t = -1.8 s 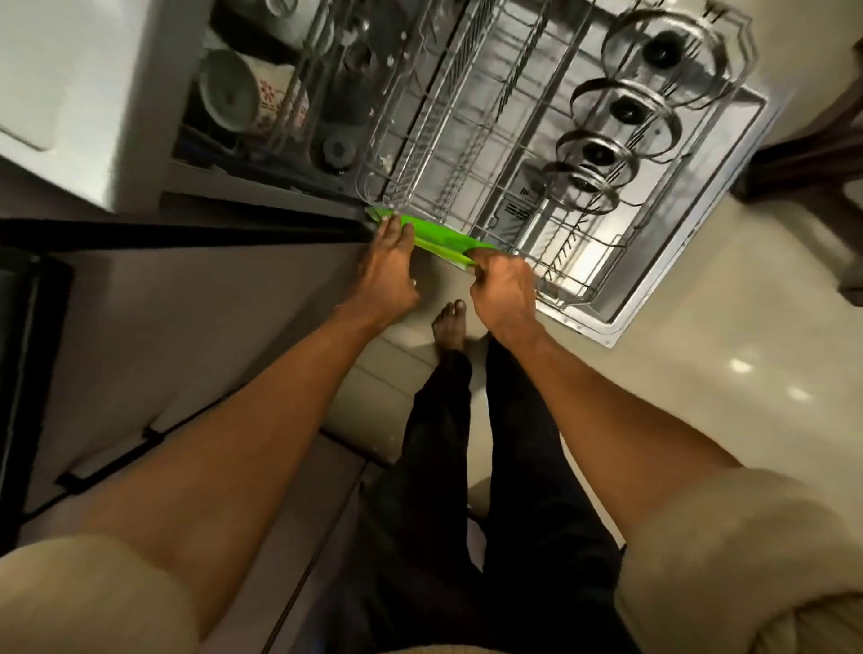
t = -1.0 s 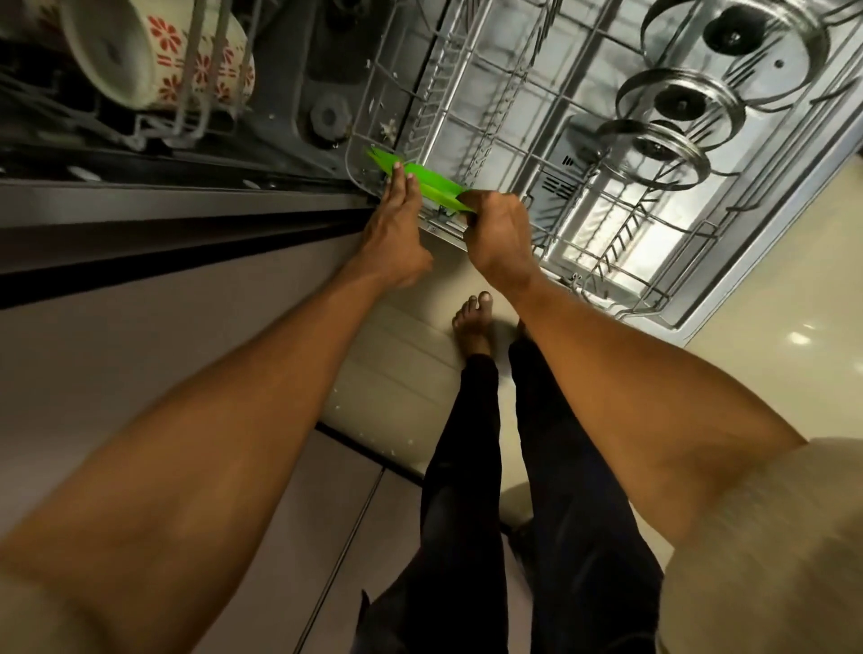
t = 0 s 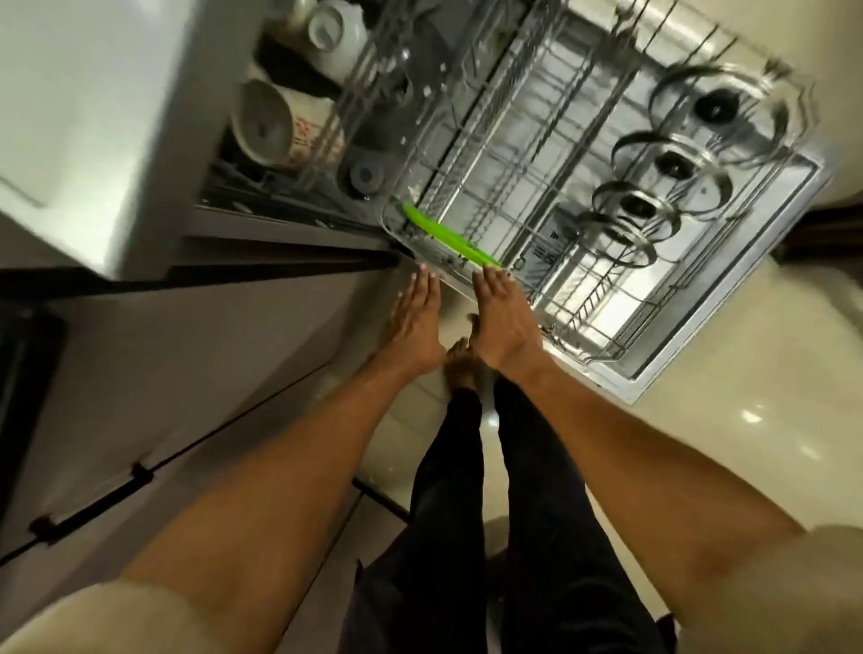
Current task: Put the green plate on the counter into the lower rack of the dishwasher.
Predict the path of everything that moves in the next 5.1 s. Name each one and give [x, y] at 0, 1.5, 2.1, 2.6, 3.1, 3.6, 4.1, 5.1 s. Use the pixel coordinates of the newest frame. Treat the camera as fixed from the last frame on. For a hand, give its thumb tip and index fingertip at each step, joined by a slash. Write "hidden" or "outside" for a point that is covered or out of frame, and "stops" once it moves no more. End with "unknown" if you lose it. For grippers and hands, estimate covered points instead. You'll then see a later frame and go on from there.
left hand: [442, 340]/[426, 269] outside outside outside outside outside outside outside
right hand: [471, 313]/[481, 262] outside outside outside outside outside outside outside

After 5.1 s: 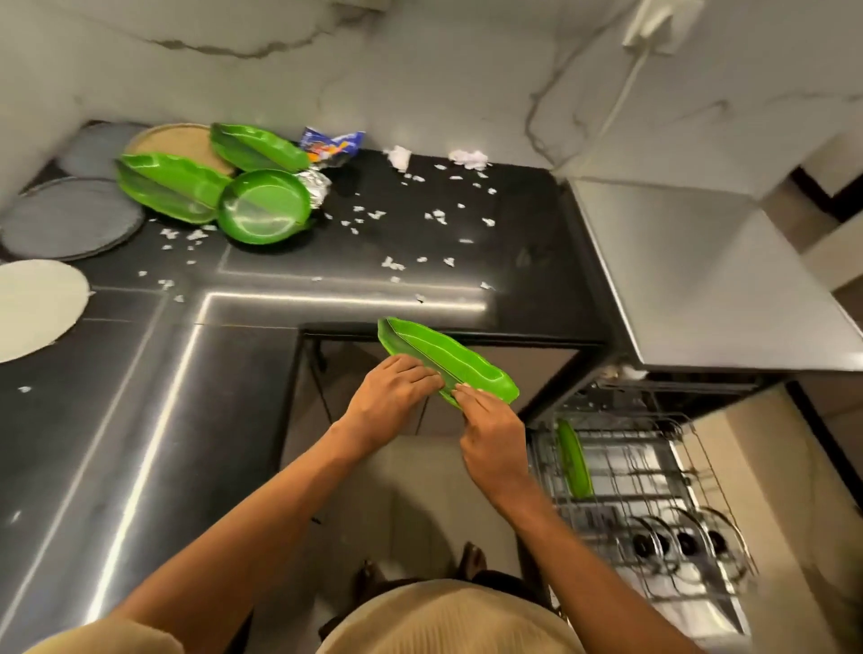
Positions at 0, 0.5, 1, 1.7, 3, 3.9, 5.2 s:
green leaf-shaped plate: [448, 361] [597, 464] [710, 556] [684, 496] [610, 455] [605, 449] [595, 450]
left hand: [423, 387]/[436, 384] [571, 485]/[587, 487] [690, 573]/[700, 579] [686, 504]/[676, 513] [597, 499]/[593, 465] [599, 509]/[590, 471] [592, 506]/[590, 470]
right hand: [473, 419]/[455, 393] [623, 532]/[605, 500] [728, 633]/[714, 595] [709, 547]/[694, 528] [617, 487]/[614, 485] [605, 478]/[608, 480] [596, 483]/[596, 483]

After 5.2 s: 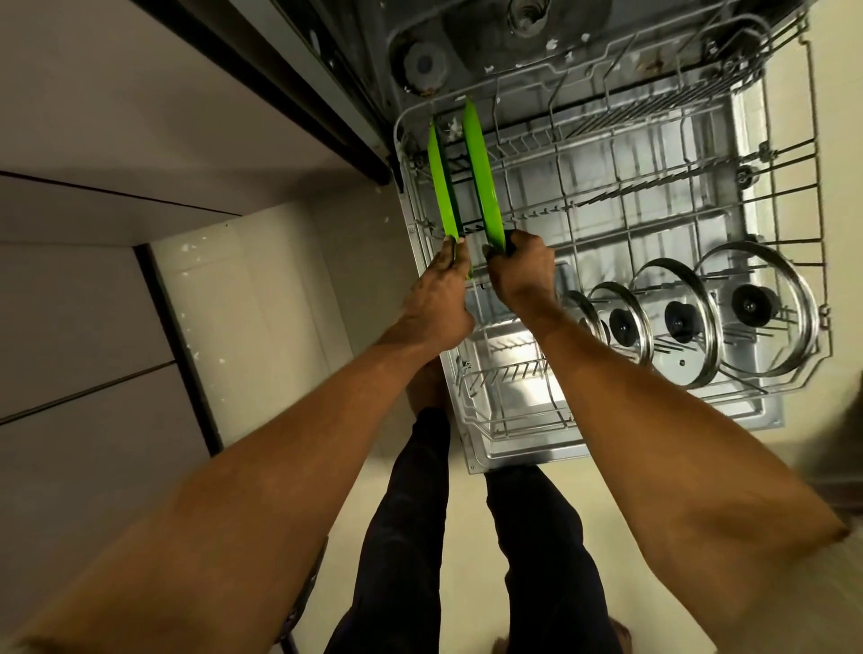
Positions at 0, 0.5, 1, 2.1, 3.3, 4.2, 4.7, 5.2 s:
left hand: [453, 312]/[458, 234] [456, 322]/[448, 241] [437, 386]/[392, 309] unknown
right hand: [489, 250]/[493, 248] [493, 272]/[509, 264] [440, 369]/[457, 302] unknown

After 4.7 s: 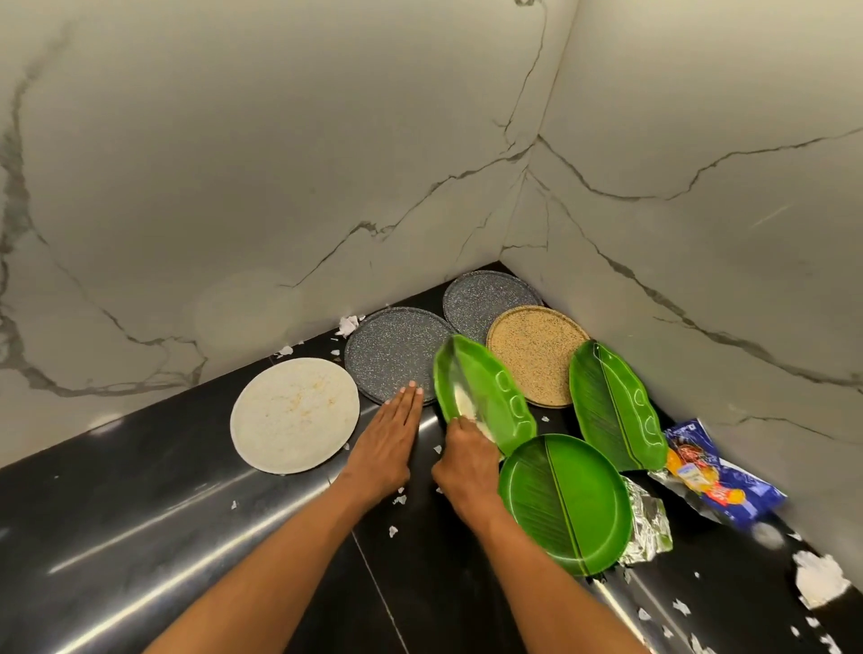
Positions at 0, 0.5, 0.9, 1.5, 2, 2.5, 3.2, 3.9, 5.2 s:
green leaf-shaped plate: [484, 394] [435, 425] [404, 475] outside outside hidden hidden outside outside
left hand: [397, 451]/[416, 387] [401, 457]/[410, 450] [378, 515]/[396, 506] outside outside unknown
right hand: [451, 468]/[450, 442] [433, 511]/[420, 473] [440, 563]/[418, 525] outside outside unknown

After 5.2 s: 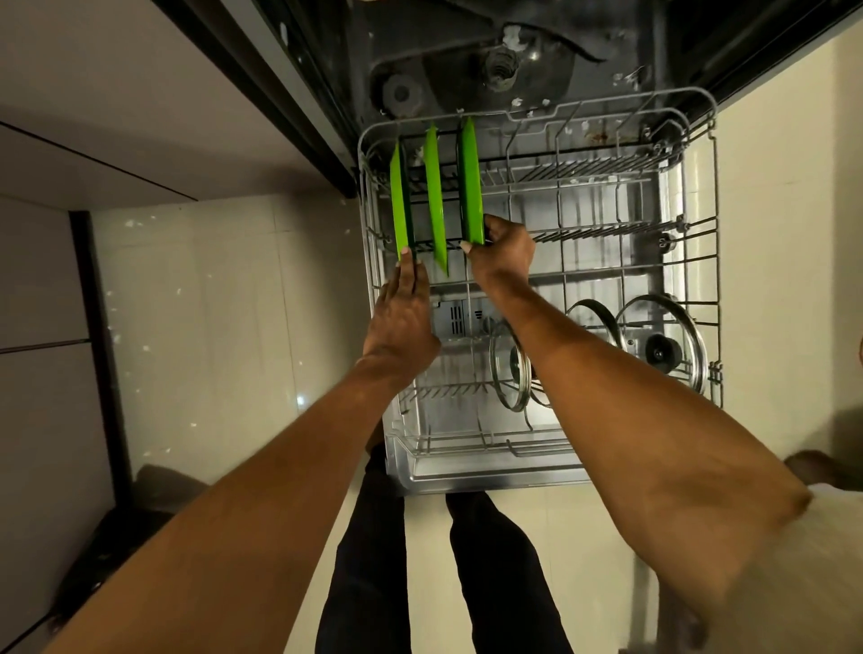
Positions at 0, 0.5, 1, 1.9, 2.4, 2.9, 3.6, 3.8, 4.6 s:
green leaf-shaped plate: [471, 186] [471, 204] stops
left hand: [418, 331]/[416, 253] [419, 341]/[410, 259] [379, 407]/[329, 305] unknown
right hand: [456, 246]/[465, 231] [473, 283]/[498, 253] [384, 392]/[390, 300] unknown

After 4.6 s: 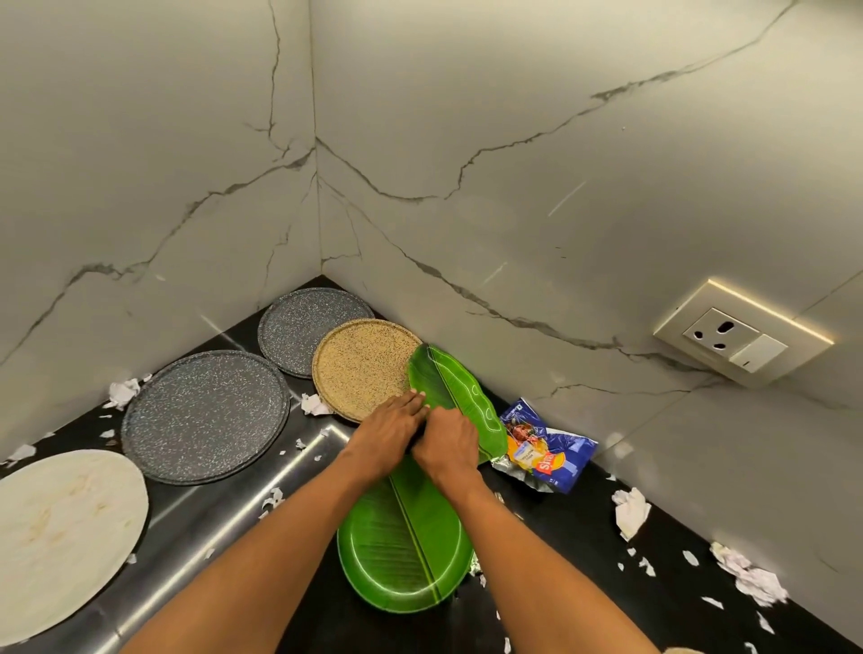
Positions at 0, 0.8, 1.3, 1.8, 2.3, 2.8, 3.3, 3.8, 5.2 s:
green leaf-shaped plate: [457, 401] [434, 428] [452, 517] outside outside outside hidden hidden outside
left hand: [407, 421]/[433, 390] [396, 432]/[405, 439] [410, 567]/[425, 573] outside outside unknown
right hand: [426, 432]/[425, 432] [456, 470]/[441, 462] [486, 628]/[479, 598] outside outside unknown

